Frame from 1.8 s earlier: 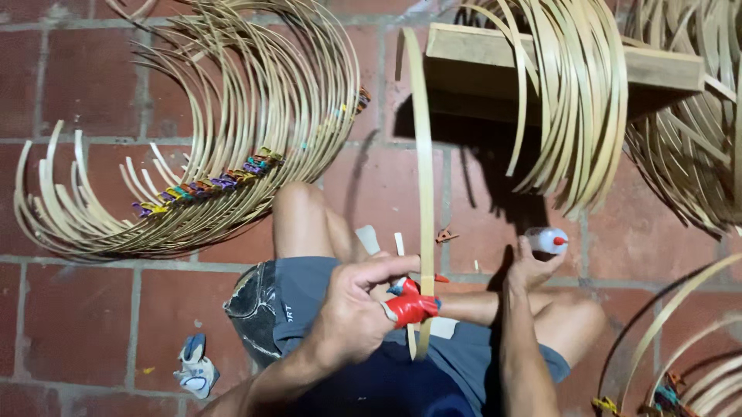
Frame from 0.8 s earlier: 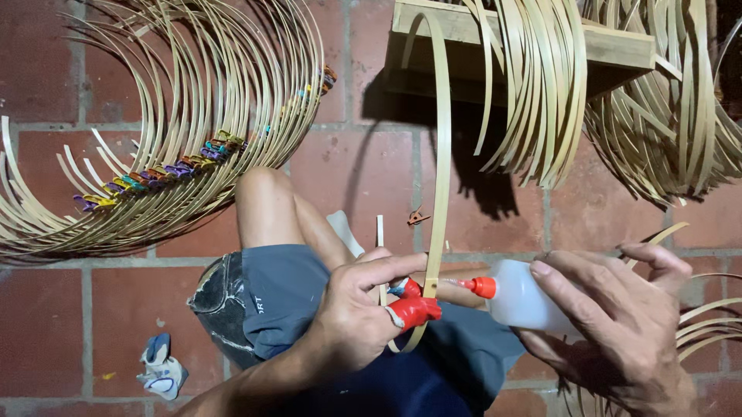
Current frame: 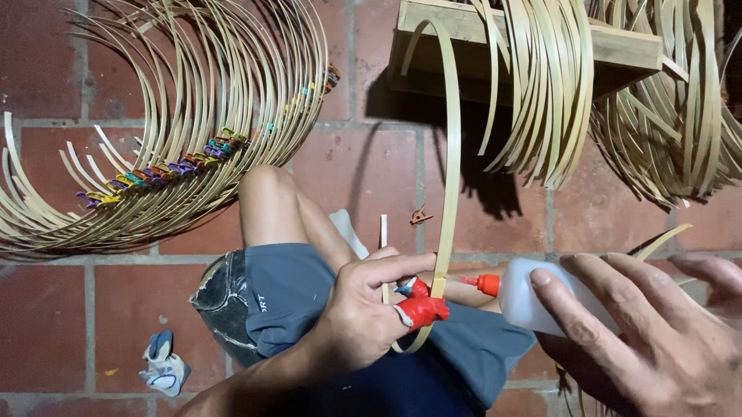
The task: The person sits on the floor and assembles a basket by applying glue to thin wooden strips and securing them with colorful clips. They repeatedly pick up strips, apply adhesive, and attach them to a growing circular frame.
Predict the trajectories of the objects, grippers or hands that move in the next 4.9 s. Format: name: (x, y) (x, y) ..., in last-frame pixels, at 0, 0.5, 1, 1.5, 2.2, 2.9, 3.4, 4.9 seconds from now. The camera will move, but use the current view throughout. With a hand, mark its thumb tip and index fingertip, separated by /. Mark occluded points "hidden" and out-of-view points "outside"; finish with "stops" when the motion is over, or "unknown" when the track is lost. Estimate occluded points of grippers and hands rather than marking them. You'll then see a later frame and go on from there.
white glue bottle with red nozzle: (539, 298) (517, 230) (490, 231) stops
curved bamboo strip: (449, 220) (431, 214) (385, 198) (411, 202) (418, 205) (383, 191) (377, 192) (394, 107)
orange clip: (420, 217) (420, 217) (420, 217) (420, 217) (412, 289) (374, 287) (379, 271) (384, 314)
yellow clip: hidden hidden hidden hidden hidden hidden (379, 120) (301, 298)
left hand: (435, 311)/(441, 264) (419, 302)/(421, 258) (381, 287)/(380, 245) (385, 299)/(395, 263) (389, 314)/(398, 273) (356, 312)/(358, 282) (362, 300)/(357, 259) (336, 329)/(347, 327)
right hand: (546, 330)/(541, 268) (498, 235)/(527, 222) (451, 240)/(459, 235) (435, 228)/(432, 213) (448, 308)/(427, 272) (261, 164)/(252, 160) (409, 127)/(402, 106) (307, 255)/(261, 226)

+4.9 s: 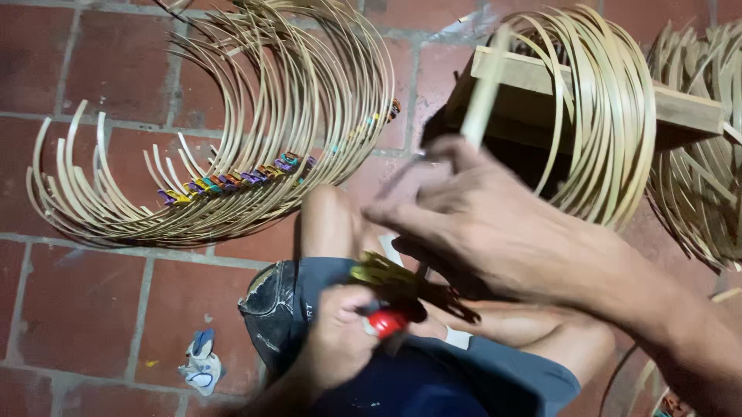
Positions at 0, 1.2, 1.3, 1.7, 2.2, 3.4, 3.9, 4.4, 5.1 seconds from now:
curved bamboo strip: (478, 116) (146, 209) (145, 212) (139, 202) hidden hidden hidden hidden hidden
yellow clip: (385, 276) (161, 191) (160, 194) (155, 184) stops
bunch of colorful clips: hidden (269, 152) (269, 152) (269, 152) (269, 152) (259, 160) (345, 122) (468, 230) (476, 241)
curved bamboo strip: hidden hidden hidden hidden (567, 103) (567, 103) (567, 103) (567, 103) (523, 113)
left hand: (400, 315)/(410, 314) (153, 221)/(167, 203) (156, 215)/(167, 203) (143, 214)/(138, 198) (341, 233)/(340, 223) (354, 237)/(344, 221) (358, 226)/(348, 209) (358, 218)/(353, 202) (451, 165)/(464, 171)
right hand: (408, 232)/(367, 204) (466, 261)/(466, 260) (460, 253)/(460, 253) (452, 240)/(445, 242) (506, 198)/(505, 193) (256, 183)/(265, 166) (357, 103)/(353, 116) (473, 213)/(491, 207) (489, 201)/(490, 197)

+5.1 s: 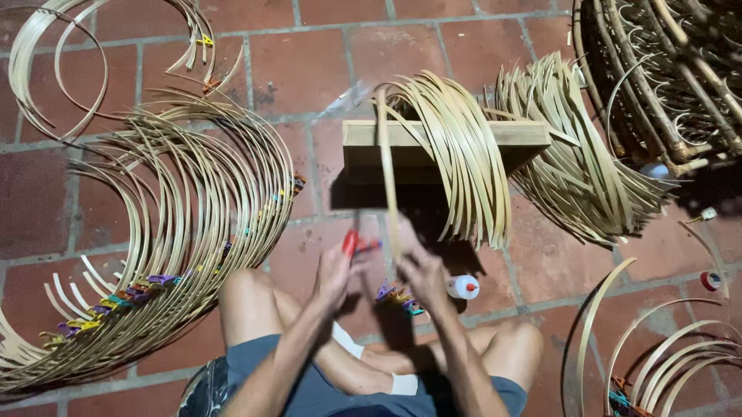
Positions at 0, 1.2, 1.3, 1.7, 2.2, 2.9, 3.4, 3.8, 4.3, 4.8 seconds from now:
curved bamboo strip: (388, 185) (334, 293) (337, 294) (343, 294) (331, 296) (302, 332) (272, 343) (269, 341) (277, 352) (299, 399)
curved bamboo strip: hidden hidden hidden hidden (438, 182) (368, 185) (318, 207) (330, 214) (355, 215) (327, 215)
left hand: (352, 239)/(368, 240) (327, 322)/(335, 287) (331, 324)/(338, 291) (334, 324)/(343, 292) (325, 326)/(330, 287) (326, 345)/(327, 306) (307, 345)/(306, 311) (316, 344)/(311, 308) (329, 349)/(330, 317) (342, 363)/(335, 312)
right hand: (399, 260)/(400, 256) (436, 158)/(441, 163) (429, 156)/(431, 160) (424, 186)/(441, 187) (416, 208)/(412, 200) (367, 194)/(359, 203) (320, 192)/(320, 208) (332, 289)/(324, 265) (349, 312)/(349, 292) (361, 328)/(350, 299)

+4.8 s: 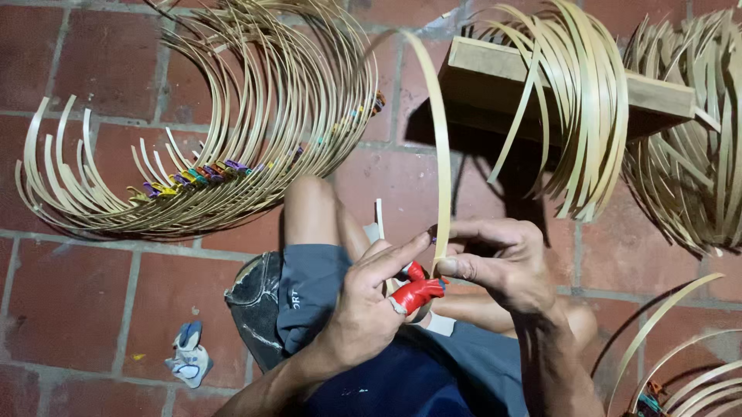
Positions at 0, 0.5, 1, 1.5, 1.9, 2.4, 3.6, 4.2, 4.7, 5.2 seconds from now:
white glue bottle with red nozzle: (527, 256) (527, 256) (527, 253) (544, 255) (553, 279) (553, 277) (575, 250) (555, 252) stops
curved bamboo strip: (424, 310) (424, 316) (431, 313) (445, 322) (449, 330) (451, 331) (456, 322) (455, 327) (465, 317) (462, 308)
curved bamboo strip: (442, 139) (424, 146) (417, 148) (445, 147) (452, 152) (455, 153) (450, 162) (462, 159) (502, 170) (500, 166)
orange clip: (481, 255) (481, 255) (481, 255) (481, 255) (481, 255) (481, 255) (481, 255) (485, 256) (517, 294) (519, 275)
left hand: (421, 294)/(425, 242) (420, 297)/(428, 264) (425, 298)/(427, 260) (447, 308)/(450, 262) (453, 314)/(453, 269) (457, 315)/(456, 266) (445, 303)/(452, 261) (452, 312)/(458, 268) (453, 333)/(469, 293) (452, 327)/(467, 286)
right hand: (447, 265)/(441, 234) (435, 279)/(468, 232) (510, 255)/(551, 255) (517, 272)/(569, 244) (526, 310)/(543, 260) (534, 309)/(537, 256) (553, 246)/(581, 244) (485, 264)/(489, 255) (519, 341)/(505, 303) (538, 305)/(519, 269)

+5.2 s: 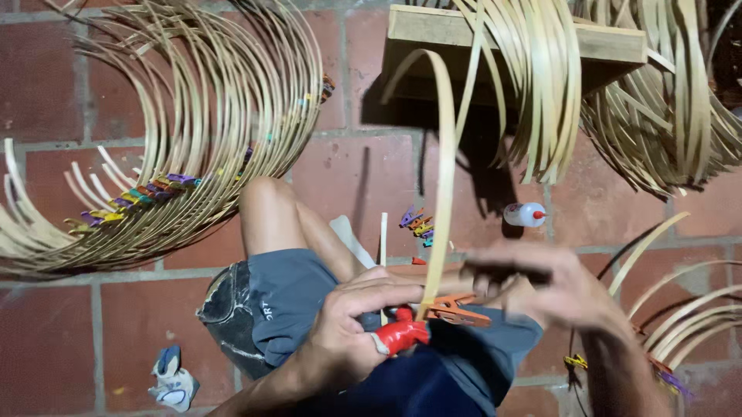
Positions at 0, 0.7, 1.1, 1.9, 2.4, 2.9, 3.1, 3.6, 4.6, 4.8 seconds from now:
curved bamboo strip: (422, 315) (394, 320) (365, 324) (315, 410) (11, 256) outside outside outside hidden hidden
curved bamboo strip: (448, 156) (415, 154) (404, 176) (459, 178) (375, 149) outside outside (126, 127) (101, 112) (101, 112)
orange clip: (457, 309) (440, 308) (434, 312) (459, 366) (414, 355) outside hidden hidden hidden hidden
teal clip: (428, 241) (437, 254) (428, 261) (364, 310) (317, 338) outside outside (94, 239) hidden hidden
left hand: (415, 336)/(425, 292) (404, 336)/(408, 292) (400, 336)/(404, 295) (415, 369)/(419, 344) (382, 357)/(388, 345) outside outside (81, 253)/(96, 240) (331, 229)/(344, 224) (360, 222)/(372, 223)
right hand: (505, 291)/(484, 254) (444, 243)/(450, 249) (447, 290)/(451, 294) (374, 327)/(371, 306) (368, 288)/(297, 251) (445, 192)/(445, 177) (456, 236)/(455, 232) (461, 249)/(462, 248) (470, 106)/(486, 104) (468, 104)/(505, 92)

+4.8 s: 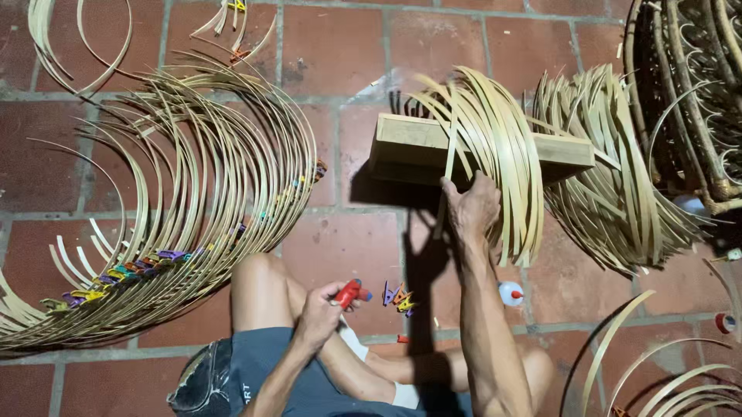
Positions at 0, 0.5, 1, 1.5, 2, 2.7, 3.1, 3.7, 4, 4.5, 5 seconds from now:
bundle of curved bamboo strips: (297, 180) (297, 180) (297, 180) (299, 184) (287, 184) (283, 174) (297, 177) (302, 179) (297, 182) (295, 181) (294, 174)
green clip: hidden hidden hidden hidden hidden (303, 197) (330, 279) (334, 286) (336, 290) (339, 296) hidden
small bunch of colorful clips: hidden hidden hidden (324, 189) (318, 180) (312, 163) (328, 175) (337, 183) (332, 184) (346, 224) (357, 282)
left hand: (350, 293)/(361, 293) (118, 343)/(112, 336) (105, 322)/(87, 322) (283, 267)/(250, 236) (287, 263)/(251, 232) (279, 266)/(261, 228) (286, 271)/(276, 240) (286, 281)/(270, 233) (289, 276)/(274, 242) (295, 278)/(278, 259) (298, 278)/(284, 266)
right hand: (445, 184)/(476, 175) (371, 235)/(375, 228) (346, 239)/(342, 236) (289, 242)/(282, 240) (281, 231)/(269, 232) (299, 218)/(286, 216) (338, 256)/(340, 265) (351, 195)/(320, 179) (354, 186)/(328, 175) (366, 200)/(364, 214) (365, 178)/(343, 181)

